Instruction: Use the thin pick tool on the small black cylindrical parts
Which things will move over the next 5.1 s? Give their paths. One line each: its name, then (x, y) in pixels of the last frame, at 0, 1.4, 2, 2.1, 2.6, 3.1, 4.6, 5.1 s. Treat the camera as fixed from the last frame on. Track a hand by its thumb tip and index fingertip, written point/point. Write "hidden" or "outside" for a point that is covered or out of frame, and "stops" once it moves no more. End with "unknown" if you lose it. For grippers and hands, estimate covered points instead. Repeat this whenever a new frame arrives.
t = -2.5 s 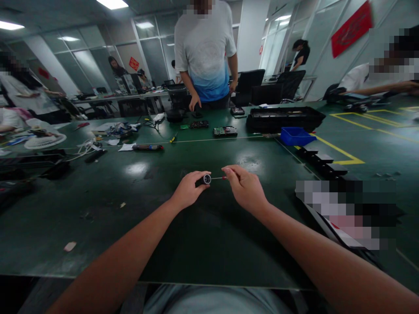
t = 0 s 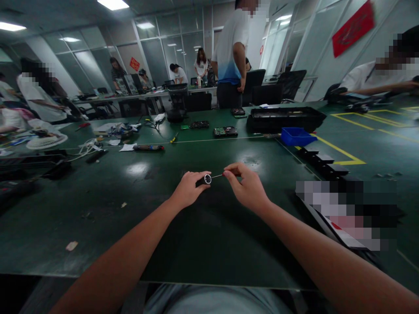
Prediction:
thin metal pick tool: (223, 175) (228, 175) (231, 169) (230, 170) (229, 172) stops
black cylindrical part with silver rim: (206, 180) (205, 179) (202, 179) (204, 186) (212, 197) (173, 172) hidden hidden
left hand: (208, 185)/(211, 173) (208, 184)/(210, 174) (212, 181)/(208, 178) (214, 188)/(212, 186) (217, 200)/(219, 197) (178, 163)/(182, 160) unknown
right hand: (226, 172)/(224, 172) (237, 162)/(234, 168) (242, 160)/(238, 164) (241, 160)/(238, 164) (239, 161)/(235, 165) (239, 161)/(235, 165) (236, 163)/(232, 168) (235, 163)/(232, 168)

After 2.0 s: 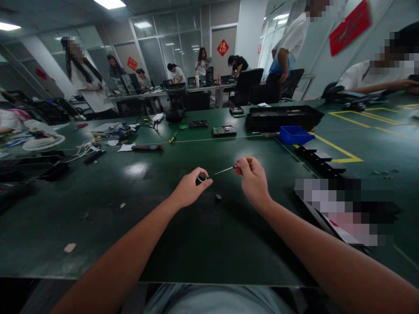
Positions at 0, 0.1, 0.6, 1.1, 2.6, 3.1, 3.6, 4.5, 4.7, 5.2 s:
black cylindrical part with silver rim: (201, 179) (203, 186) (211, 196) (171, 172) hidden hidden (30, 203) (130, 163) (156, 163) (204, 178)
left hand: (210, 181)/(207, 177) (213, 188)/(211, 186) (216, 199)/(218, 196) (176, 163)/(181, 160) unknown

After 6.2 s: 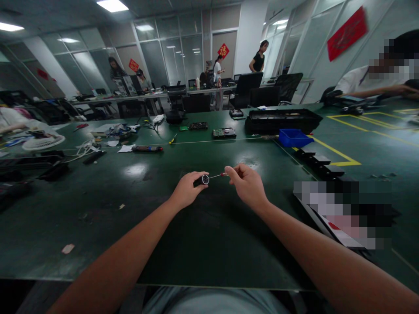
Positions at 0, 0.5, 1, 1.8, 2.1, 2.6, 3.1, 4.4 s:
thin metal pick tool: (221, 174) (219, 177) (221, 178) (222, 179) (221, 174) (227, 175) (234, 164) (233, 165)
black cylindrical part with silver rim: (203, 180) (203, 180) (203, 179) (203, 180) (203, 179) (205, 181) (208, 182) (146, 172)
left hand: (206, 185)/(209, 174) (205, 185)/(209, 174) (206, 185)/(209, 174) (206, 185)/(210, 174) (206, 185)/(209, 173) (208, 186)/(212, 175) (215, 187)/(215, 177) (149, 160)/(150, 161)
right hand: (226, 168)/(229, 178) (223, 173)/(225, 177) (227, 170)/(221, 176) (226, 172)/(221, 173) (226, 170)/(226, 170) (238, 162)/(234, 168) (249, 158)/(244, 160) (247, 158)/(241, 161)

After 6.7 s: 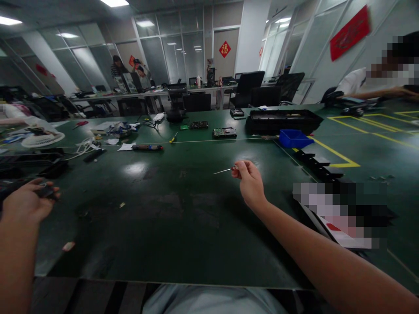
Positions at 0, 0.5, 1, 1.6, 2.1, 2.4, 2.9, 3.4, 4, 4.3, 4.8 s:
thin metal pick tool: (228, 170) (229, 171) (228, 171) (225, 177) (223, 174) (221, 175) (217, 179) (219, 181) (219, 177) (223, 178) (222, 176)
black cylindrical part with silver rim: (46, 192) (86, 177) (155, 162) (200, 183) (203, 181) (202, 181) (201, 180) (201, 182) (201, 180) (203, 182) (204, 183)
left hand: (51, 190)/(44, 183) (89, 175)/(88, 165) (156, 160)/(160, 149) (202, 189)/(206, 174) (206, 186)/(209, 176) (206, 186)/(209, 176) (205, 185)/(207, 174) (206, 187)/(209, 176) (205, 185)/(207, 174) (206, 187)/(210, 176) (208, 188)/(210, 177)
right hand: (240, 162)/(235, 166) (239, 162)/(235, 166) (239, 162)/(235, 166) (234, 165)/(231, 171) (230, 169)/(227, 170) (228, 170)/(226, 173) (219, 176)/(226, 182) (223, 174)/(218, 179) (224, 173)/(223, 173) (233, 165)/(230, 171) (228, 168)/(226, 171)

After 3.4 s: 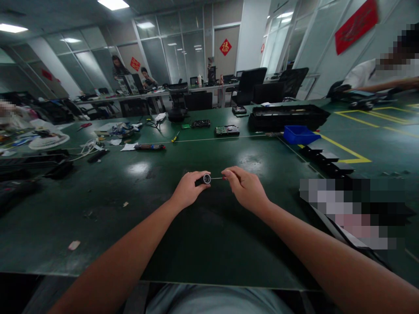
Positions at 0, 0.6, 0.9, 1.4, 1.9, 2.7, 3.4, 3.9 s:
thin metal pick tool: (223, 178) (222, 174) (226, 176) (225, 174) (224, 175) (224, 176) (230, 171) (235, 166)
black cylindrical part with silver rim: (204, 180) (203, 178) (206, 179) (206, 181) (205, 180) (204, 179) (204, 178) (214, 186)
left hand: (209, 185)/(211, 174) (208, 183)/(210, 172) (209, 185)/(213, 174) (211, 186)/(212, 175) (209, 185)/(211, 175) (209, 184)/(210, 173) (209, 184)/(210, 176) (224, 191)/(221, 188)
right hand: (227, 171)/(221, 176) (227, 170)/(226, 170) (237, 162)/(234, 169) (232, 165)/(229, 168) (226, 169)/(229, 177) (230, 170)/(228, 167) (241, 159)/(238, 164) (247, 157)/(242, 161)

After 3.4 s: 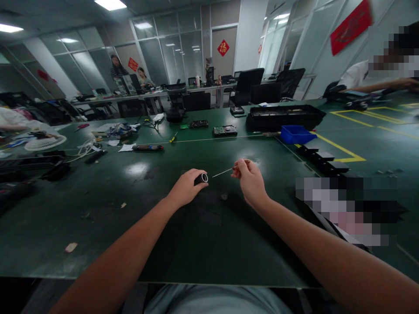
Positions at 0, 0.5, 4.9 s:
black cylindrical part with silver rim: (202, 178) (212, 186) (39, 203)
left hand: (207, 184)/(207, 175) (222, 191)/(219, 188) (43, 200)/(35, 193)

